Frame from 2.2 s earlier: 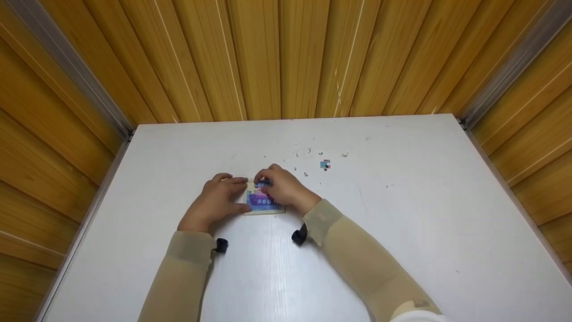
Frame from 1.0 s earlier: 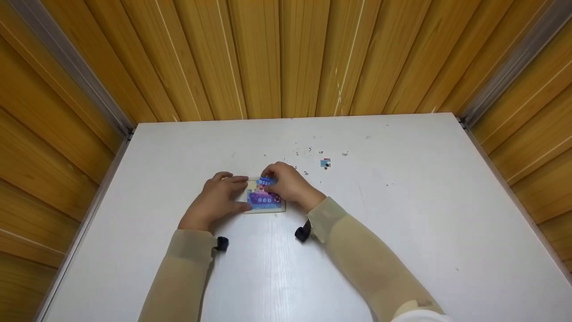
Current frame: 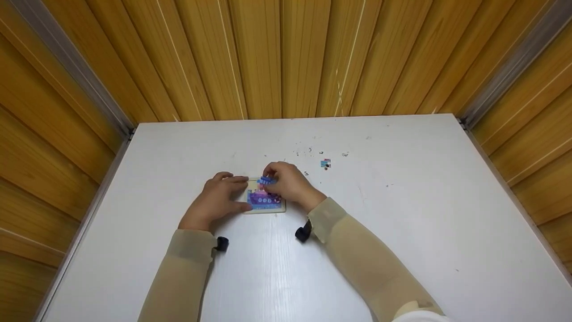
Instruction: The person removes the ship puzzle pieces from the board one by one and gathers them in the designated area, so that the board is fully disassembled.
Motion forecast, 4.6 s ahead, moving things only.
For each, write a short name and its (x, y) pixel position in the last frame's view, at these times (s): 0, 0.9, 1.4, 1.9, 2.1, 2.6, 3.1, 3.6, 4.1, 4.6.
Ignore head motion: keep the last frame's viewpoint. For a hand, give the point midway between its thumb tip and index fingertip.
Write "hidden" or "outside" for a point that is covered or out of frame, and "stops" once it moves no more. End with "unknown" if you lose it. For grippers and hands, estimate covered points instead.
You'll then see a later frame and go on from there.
blue puzzle piece with ship cabin windows: (266, 182) (266, 177) (292, 163) (325, 156) (333, 157) (332, 164) (339, 158) (344, 161) stops
right hand: (267, 186) (267, 180) (297, 167) (328, 159) (336, 158) (341, 160) (350, 158) stops

